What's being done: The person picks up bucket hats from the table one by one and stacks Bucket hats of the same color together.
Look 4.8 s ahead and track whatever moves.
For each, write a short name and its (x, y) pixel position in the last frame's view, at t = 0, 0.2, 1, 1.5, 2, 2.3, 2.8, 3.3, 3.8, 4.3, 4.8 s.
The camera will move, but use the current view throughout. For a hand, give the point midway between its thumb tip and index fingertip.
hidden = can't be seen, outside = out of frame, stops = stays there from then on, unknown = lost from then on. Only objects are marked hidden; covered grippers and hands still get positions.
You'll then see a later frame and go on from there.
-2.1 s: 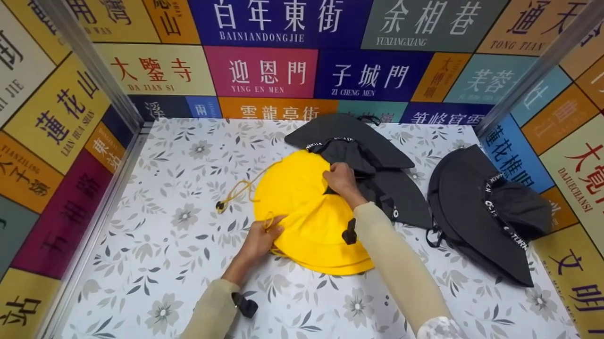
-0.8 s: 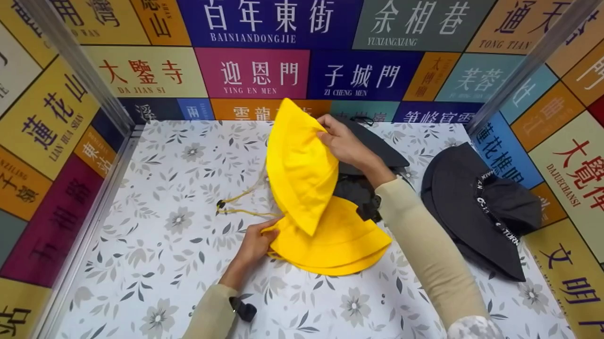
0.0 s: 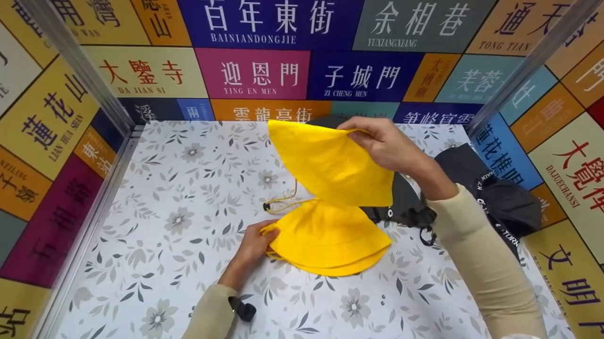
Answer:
yellow bucket hat: (335, 162) (344, 153) (366, 158) (346, 189) (328, 223) (327, 223) (321, 221) (318, 223) (316, 225) (320, 220) (323, 222)
stack of yellow bucket hats: (328, 237) (328, 237) (328, 237) (328, 237) (328, 237) (328, 237) (328, 237) (328, 237) (330, 263) (330, 263) (335, 264)
left hand: (285, 221) (285, 221) (282, 216) (282, 213) (282, 209) (281, 208) (282, 204) (290, 208) (285, 208) (279, 212) (280, 211)
right hand: (349, 129) (367, 120) (405, 116) (367, 146) (326, 185) (321, 191) (315, 189) (316, 187) (314, 187) (339, 190) (355, 202)

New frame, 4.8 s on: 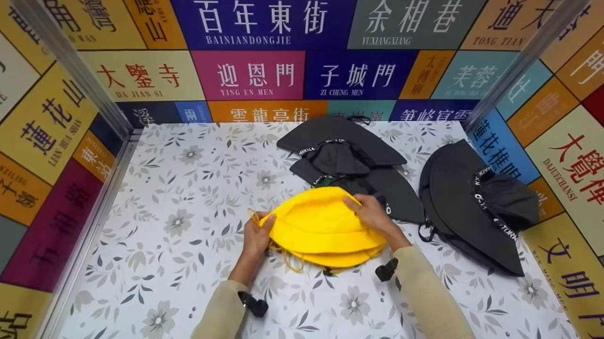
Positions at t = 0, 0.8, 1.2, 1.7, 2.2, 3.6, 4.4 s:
yellow bucket hat: (322, 220) (315, 216) (308, 212) (280, 198) (221, 180) (164, 198) (161, 199)
stack of yellow bucket hats: (328, 259) (327, 252) (318, 250) (292, 233) (243, 202) (185, 213) (185, 211)
left hand: (279, 211) (284, 216) (288, 221) (258, 214) (209, 198) (167, 228) (167, 229)
right hand: (353, 200) (365, 221) (357, 213) (345, 199) (345, 203) (373, 191) (388, 164)

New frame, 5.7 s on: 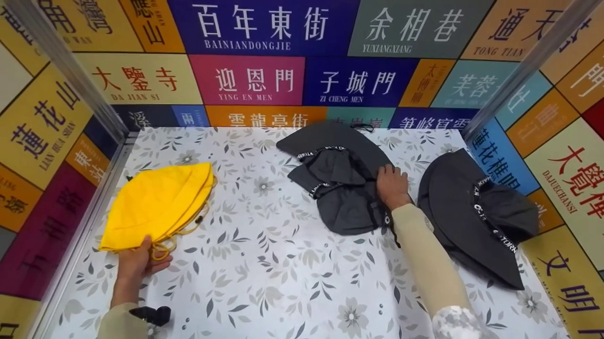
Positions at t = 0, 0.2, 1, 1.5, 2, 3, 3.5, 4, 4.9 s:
dark gray bucket hat with lettered band: (334, 153) (334, 154) (331, 154) (332, 158) (328, 154) (315, 157) (315, 180) (319, 201) (327, 218)
left hand: (158, 236) (157, 236) (156, 235) (158, 236) (156, 235) (141, 243) (211, 201) (256, 176) (259, 191)
right hand: (387, 170) (387, 173) (380, 167) (381, 168) (383, 146) (380, 161) (392, 181) (393, 195) (393, 202)

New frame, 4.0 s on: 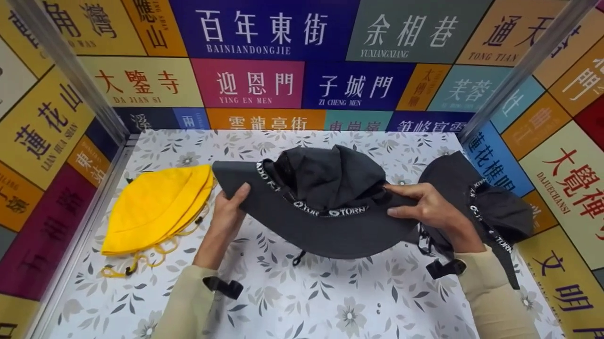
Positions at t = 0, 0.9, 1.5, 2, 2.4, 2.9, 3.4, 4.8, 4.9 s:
dark gray bucket hat with lettered band: (319, 201) (326, 218) (318, 232) (311, 239) (307, 236) (301, 237) (296, 243) (290, 239) (289, 240)
dark gray bucket hat with lettered band: (351, 204) (351, 204) (351, 204) (351, 204) (351, 204) (351, 204) (351, 204) (356, 193) (356, 190)
left hand: (256, 177) (259, 192) (259, 213) (254, 221) (249, 216) (243, 216) (239, 216) (232, 217) (233, 217)
right hand: (391, 195) (391, 203) (376, 213) (366, 221) (366, 216) (364, 216) (368, 215) (393, 197) (400, 191)

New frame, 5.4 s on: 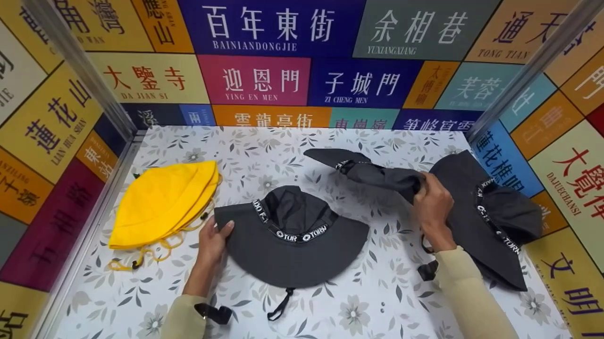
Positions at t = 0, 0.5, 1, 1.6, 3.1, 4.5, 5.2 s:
dark gray bucket hat with lettered band: (293, 234) (294, 232) (295, 231) (280, 256) (296, 276) (303, 274) (316, 257)
dark gray bucket hat with lettered band: (372, 175) (375, 169) (365, 165) (328, 203) (297, 222) (302, 220) (315, 208)
left hand: (239, 213) (240, 211) (243, 210) (243, 209) (243, 208) (250, 208) (264, 197)
right hand: (429, 172) (433, 162) (417, 157) (371, 171) (333, 183) (345, 198) (363, 186)

